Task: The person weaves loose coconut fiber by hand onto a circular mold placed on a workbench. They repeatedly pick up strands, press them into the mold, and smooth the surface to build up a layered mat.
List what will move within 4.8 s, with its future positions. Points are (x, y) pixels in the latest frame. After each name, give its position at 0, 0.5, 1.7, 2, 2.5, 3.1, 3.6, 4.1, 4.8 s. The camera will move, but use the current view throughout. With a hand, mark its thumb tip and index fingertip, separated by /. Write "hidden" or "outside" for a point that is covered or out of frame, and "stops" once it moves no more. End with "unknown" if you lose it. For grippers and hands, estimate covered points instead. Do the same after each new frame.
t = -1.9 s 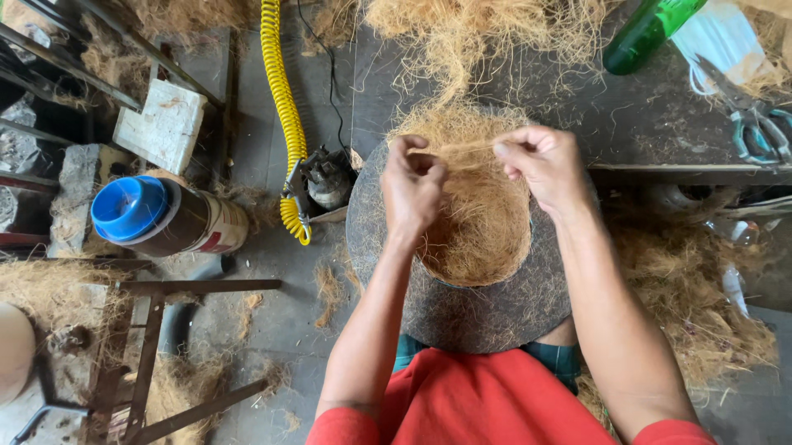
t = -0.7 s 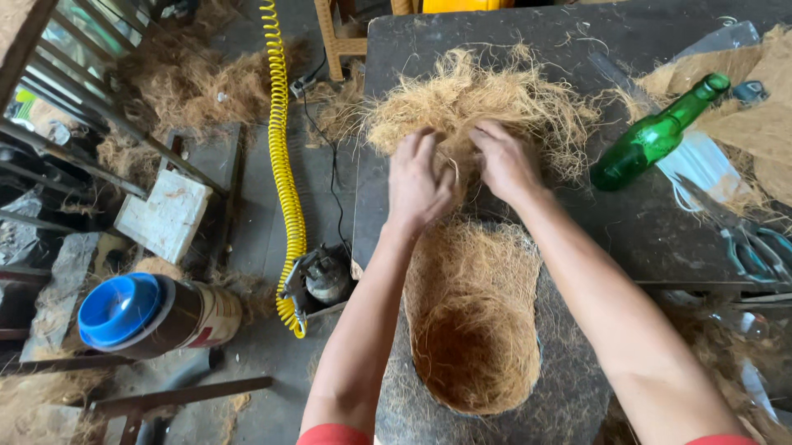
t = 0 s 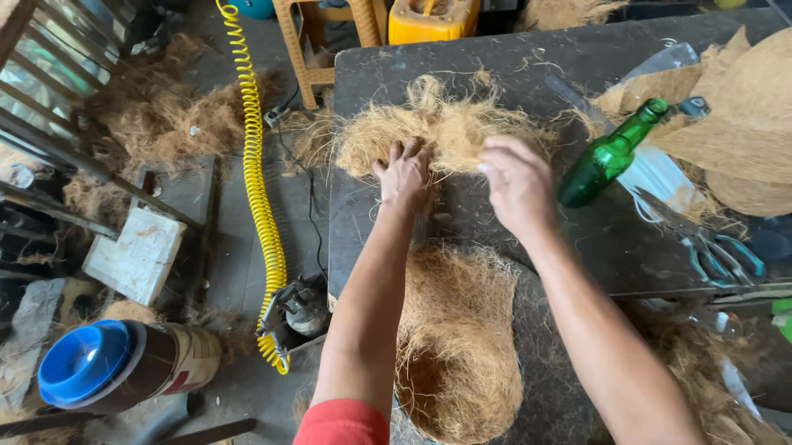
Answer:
tuft of loose coconut fiber: (476, 151) (497, 163) (463, 268) (462, 298) (463, 299) (454, 301) (456, 307) (454, 310) (461, 317)
left hand: (431, 186)/(433, 146) (468, 189)/(487, 134) (456, 270)/(451, 269) (435, 286)/(431, 288) (435, 298)/(424, 283) (468, 320)/(437, 278) (489, 341)/(442, 279) (463, 339)/(439, 277) (460, 318)/(457, 314)
right hand: (485, 164)/(479, 160) (513, 157)/(509, 151) (477, 275)/(477, 251) (496, 282)/(495, 271) (490, 287)/(496, 270) (474, 300)/(482, 276) (480, 293)/(486, 277) (481, 303)/(479, 274) (474, 301)/(475, 303)

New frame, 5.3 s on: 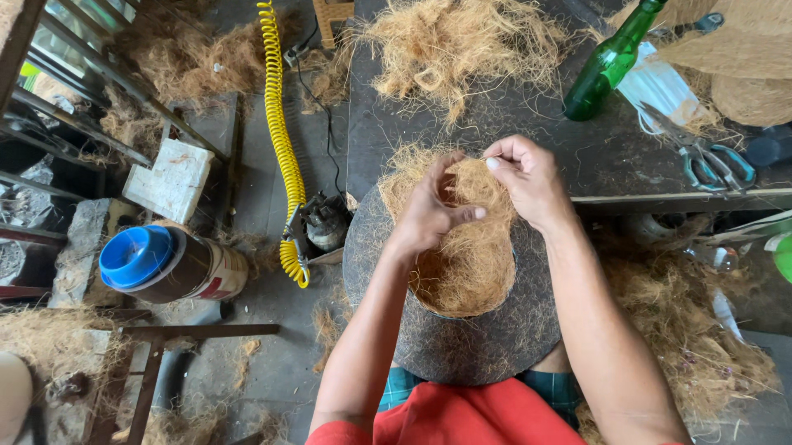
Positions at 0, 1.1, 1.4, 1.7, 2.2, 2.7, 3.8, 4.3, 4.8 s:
left hand: (488, 216)/(464, 157) (486, 220)/(470, 207) (461, 209)/(447, 193) (482, 189)/(486, 169) (499, 199)/(487, 165) (506, 204)/(497, 180) (518, 230)/(507, 186) (459, 172)/(449, 160) (442, 170)/(440, 170)
right hand: (489, 162)/(487, 150) (498, 183)/(502, 175) (498, 164)/(501, 154) (493, 155)/(487, 148) (485, 156)/(479, 142) (506, 180)/(504, 155) (514, 170)/(517, 167) (475, 193)/(475, 161) (461, 201)/(466, 165)

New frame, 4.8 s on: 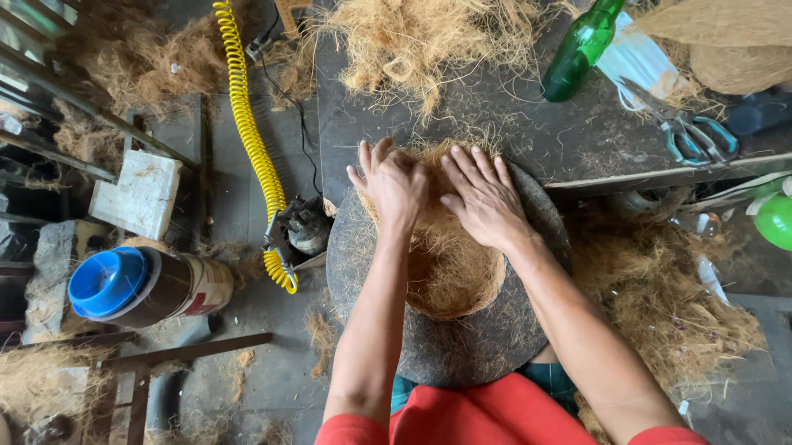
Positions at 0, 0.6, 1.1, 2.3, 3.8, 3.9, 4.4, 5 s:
tuft of loose coconut fiber: hidden hidden hidden hidden (456, 66) (455, 62) (583, 70) (422, 197)
left hand: (420, 167)/(418, 168) (439, 182)/(418, 149) (426, 194)/(412, 165) (399, 178)/(390, 152) (438, 74)/(448, 67) (437, 76)/(448, 65) (418, 80)/(433, 53) (444, 196)/(431, 174)
right hand: (443, 199)/(444, 160) (442, 192)/(450, 158) (435, 193)/(437, 159) (427, 199)/(431, 162) (469, 77)/(457, 77) (475, 75)/(459, 79) (606, 47)/(609, 28) (437, 184)/(435, 178)

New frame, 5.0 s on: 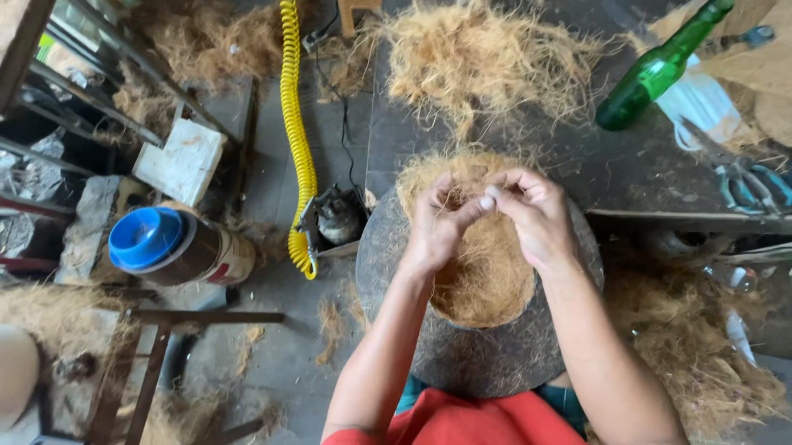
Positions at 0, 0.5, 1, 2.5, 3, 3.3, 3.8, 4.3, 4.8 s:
tuft of loose coconut fiber: (473, 195) (473, 221) (477, 225) (492, 205) (630, 150) (563, 184) (522, 205) hidden hidden
left hand: (497, 197)/(486, 175) (460, 207)/(452, 188) (469, 224)/(454, 195) (460, 201)/(468, 162) (430, 154)/(445, 130) (466, 91)/(453, 71) (529, 262)/(522, 215) (525, 264)/(510, 212) (513, 248)/(501, 203)
right hand: (489, 185)/(487, 179) (495, 197)/(493, 198) (497, 209)/(492, 206) (522, 203)/(516, 201) (663, 143)/(663, 136) (587, 172)/(582, 167) (524, 203)/(520, 196) (523, 214)/(522, 194) (517, 210)/(510, 205)

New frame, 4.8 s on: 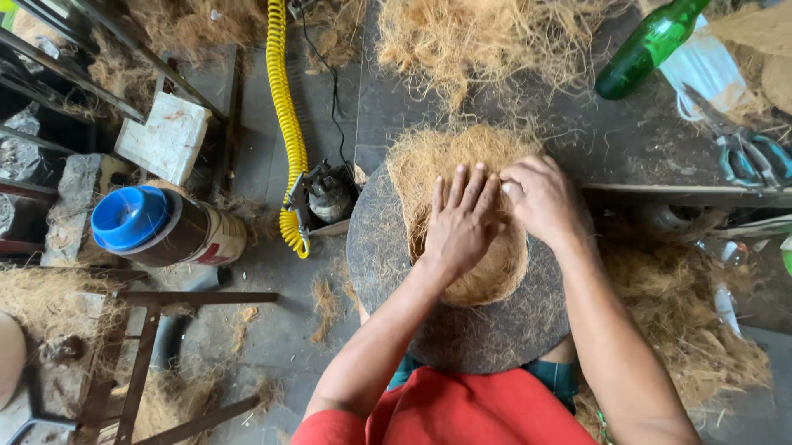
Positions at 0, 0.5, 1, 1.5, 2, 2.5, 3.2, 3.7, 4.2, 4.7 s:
tuft of loose coconut fiber: hidden hidden (508, 51) outside (495, 129) (462, 186) (454, 230) (453, 233) (452, 229) (410, 178)
left hand: (505, 224)/(494, 177) (467, 96)/(458, 42) (484, 63)/(502, 46) (492, 48)/outside (500, 128)/(490, 120) (428, 178)/(418, 168) (453, 228)/(450, 217) (431, 225)/(433, 227) (445, 231)/(435, 217) (384, 180)/(369, 168)
right hand: (510, 185)/(504, 179) (482, 79)/(478, 33) (523, 54)/(515, 53) outside (508, 118)/(511, 114) (494, 163)/(494, 165) (454, 221)/(451, 223) (471, 214)/(465, 209) (469, 224)/(467, 216) (436, 164)/(437, 154)

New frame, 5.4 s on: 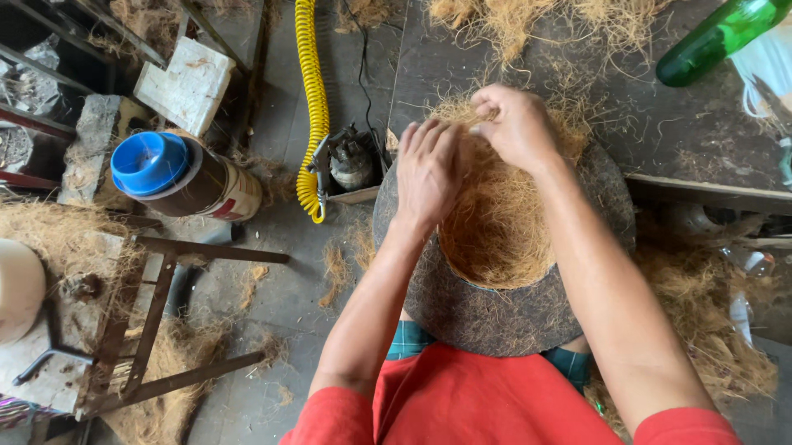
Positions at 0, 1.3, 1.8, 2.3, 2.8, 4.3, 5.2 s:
round dark hat mold lined with coconut fiber: (504, 232) (504, 232) (504, 232) (504, 232) (504, 232) (414, 189) outside
left hand: (464, 144)/(464, 128) (505, 157)/(504, 113) (510, 168)/(499, 116) (509, 162)/(511, 160) (509, 153)/(508, 118) (274, 219)/(267, 203) outside
right hand: (478, 130)/(472, 107) (487, 235)/(482, 206) (517, 229)/(547, 206) (524, 221)/(511, 209) (533, 173)/(534, 149) (550, 136)/(550, 125) (319, 164)/(338, 154)

